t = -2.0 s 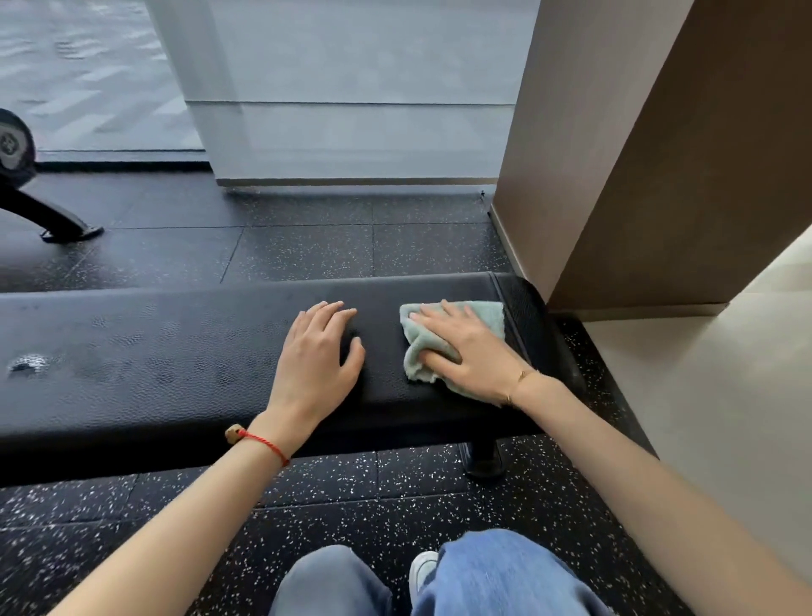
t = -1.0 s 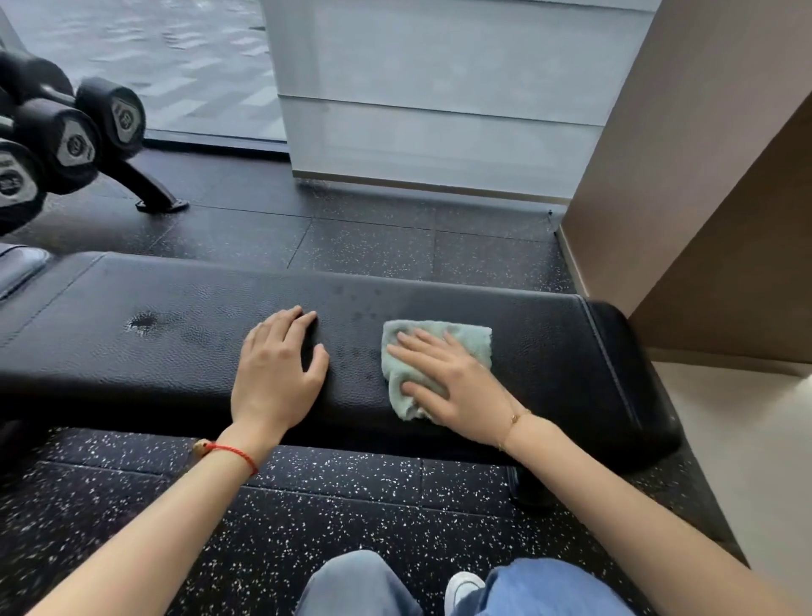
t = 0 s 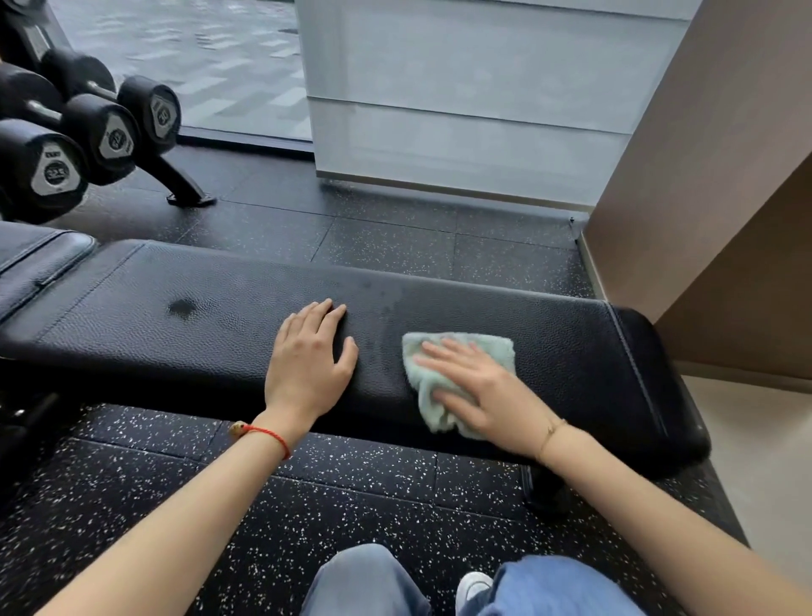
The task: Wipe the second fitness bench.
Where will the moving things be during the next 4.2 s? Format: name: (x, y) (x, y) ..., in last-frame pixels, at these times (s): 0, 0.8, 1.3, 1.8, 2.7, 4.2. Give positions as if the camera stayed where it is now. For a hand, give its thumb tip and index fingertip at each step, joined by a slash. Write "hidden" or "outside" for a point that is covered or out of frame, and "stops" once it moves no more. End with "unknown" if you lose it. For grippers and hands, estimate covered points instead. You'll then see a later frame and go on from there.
light green cleaning cloth: (457, 376) (436, 353) (444, 374) (485, 385) (636, 360) (601, 428)
left hand: (350, 339)/(338, 313) (349, 339)/(337, 310) (350, 340)/(337, 311) (352, 338)/(346, 306) (460, 352)/(451, 320) (345, 345)/(335, 314)
right hand: (437, 389)/(422, 350) (409, 368)/(397, 331) (421, 393)/(404, 354) (458, 401)/(442, 360) (607, 354)/(602, 321) (552, 457)/(565, 401)

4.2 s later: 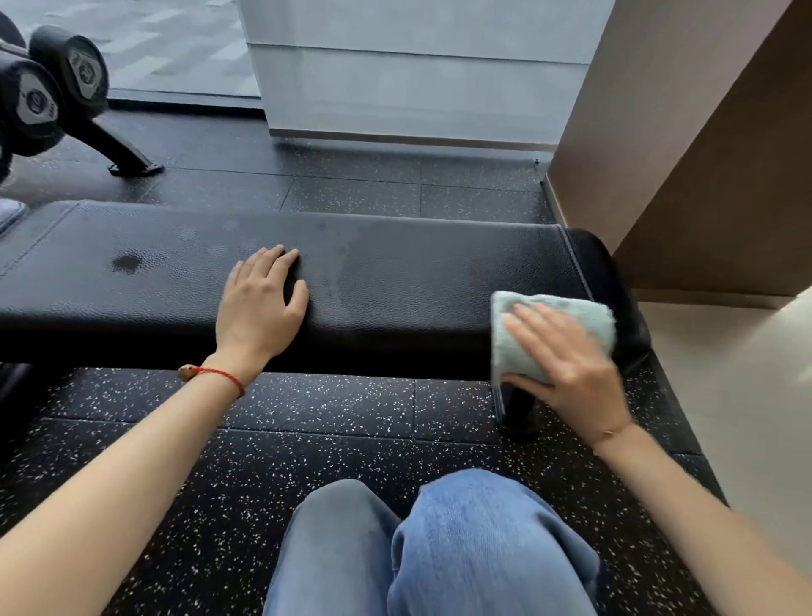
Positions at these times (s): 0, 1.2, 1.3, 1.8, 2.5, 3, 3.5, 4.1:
light green cleaning cloth: (549, 334) (424, 263) (403, 240) (367, 231) (236, 271) (219, 283) (191, 283) (310, 316)
left hand: (300, 283)/(289, 255) (299, 280)/(288, 255) (298, 280)/(289, 254) (221, 267)/(225, 248) (113, 262)/(125, 237) stops
right hand: (507, 367)/(515, 313) (395, 267)/(386, 232) (367, 241)/(364, 209) (330, 234)/(327, 203) (194, 288)/(190, 251) (181, 298)/(186, 259) (158, 308)/(158, 258) (272, 352)/(288, 291)

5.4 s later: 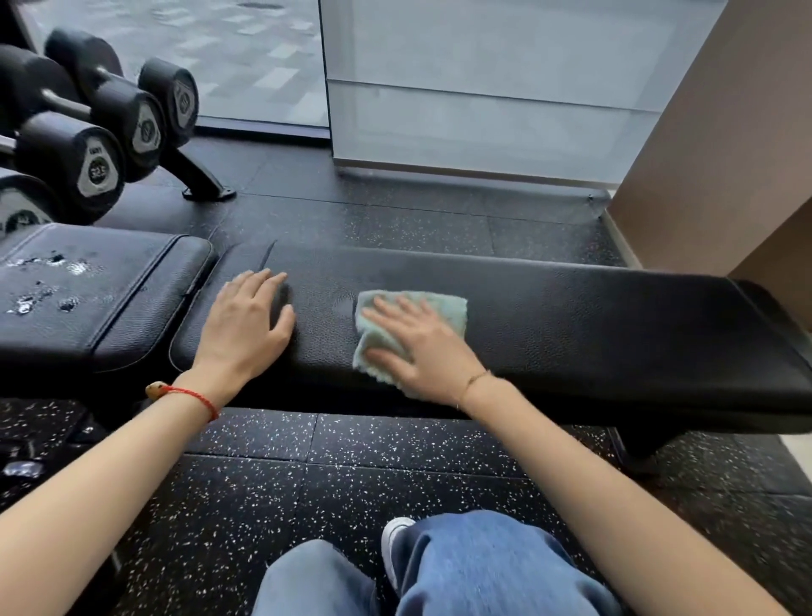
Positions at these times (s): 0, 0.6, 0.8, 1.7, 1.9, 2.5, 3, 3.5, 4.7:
light green cleaning cloth: (407, 333) (403, 346) (403, 270) (484, 365) (374, 358) (372, 329) (379, 308) (384, 346) (353, 273)
left hand: (288, 309)/(276, 281) (278, 310)/(270, 282) (279, 311)/(271, 281) (281, 313)/(271, 283) (280, 312)/(270, 282) (279, 312)/(270, 281) (278, 311)/(270, 282) (278, 312)/(269, 282) (253, 301)/(250, 284)
right hand: (370, 348)/(368, 303) (376, 361)/(361, 318) (368, 267)/(370, 238) (437, 409)/(447, 338) (338, 408)/(337, 333) (333, 342)/(333, 298) (340, 324)/(338, 278) (348, 352)/(338, 311) (320, 277)/(307, 248)

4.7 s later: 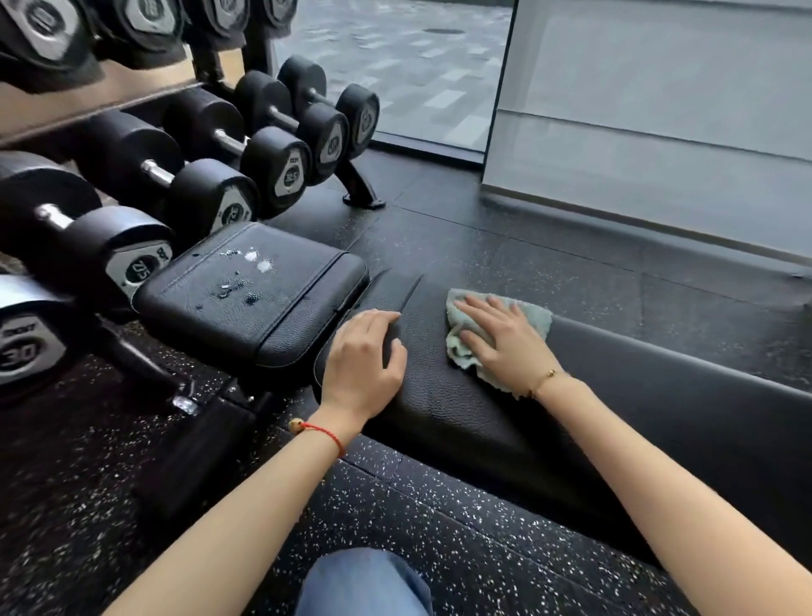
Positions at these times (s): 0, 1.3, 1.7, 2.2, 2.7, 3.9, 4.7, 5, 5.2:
light green cleaning cloth: (496, 333) (350, 369) (409, 409) (422, 410) (378, 372) (517, 377) (567, 422) (634, 371) (525, 356)
left hand: (397, 340)/(396, 320) (284, 322)/(300, 291) (283, 322)/(299, 291) (284, 322)/(299, 291) (284, 321)/(298, 290) (283, 325)/(299, 297) (425, 355)/(425, 322) stops
right hand: (462, 329)/(455, 296) (316, 370)/(326, 328) (365, 430)/(387, 377) (372, 434)/(402, 375) (348, 360)/(358, 324) (471, 353)/(493, 333) (522, 414)/(528, 369) (594, 346)/(603, 320) (487, 351)/(489, 315)

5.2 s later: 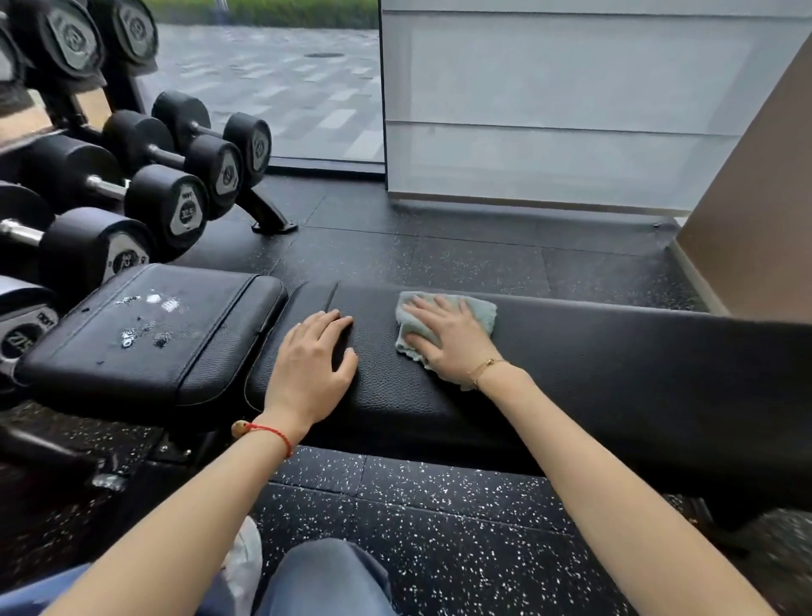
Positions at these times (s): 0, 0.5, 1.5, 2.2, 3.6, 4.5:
light green cleaning cloth: (444, 330) (500, 311) (526, 353) (495, 338) (518, 410) (436, 387)
right hand: (409, 334)/(405, 301) (464, 299)/(465, 290) (482, 353)/(486, 315) (459, 337)/(458, 305) (477, 446)/(467, 382) (400, 394)/(393, 350)

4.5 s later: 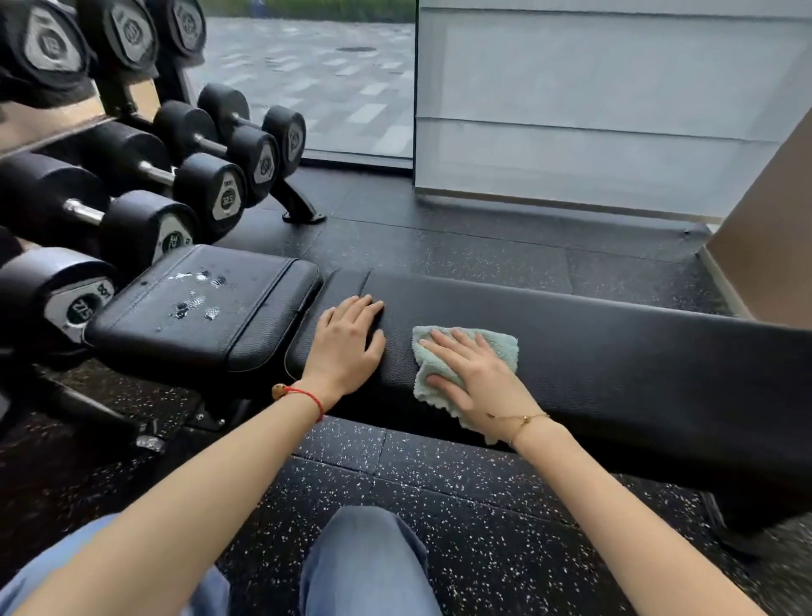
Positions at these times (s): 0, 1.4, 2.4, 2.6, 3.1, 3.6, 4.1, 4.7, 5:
light green cleaning cloth: (463, 371) (198, 314) (144, 305) (198, 260) (250, 276) (148, 334) (141, 332) (217, 295) (276, 276)
left hand: (379, 333)/(379, 306) (131, 299)/(145, 276) (80, 323)/(99, 298) (79, 316)/(102, 292) (111, 304)/(136, 280) (81, 319)/(100, 295) (91, 320)/(107, 295) (125, 298)/(140, 277) (127, 302)/(145, 282)
right hand: (429, 375)/(424, 335) (175, 324)/(169, 290) (124, 306)/(115, 280) (160, 261)/(172, 241) (214, 278)/(230, 253) (125, 360)/(124, 315) (116, 364)/(112, 316) (181, 299)/(193, 270) (246, 267)/(256, 245)

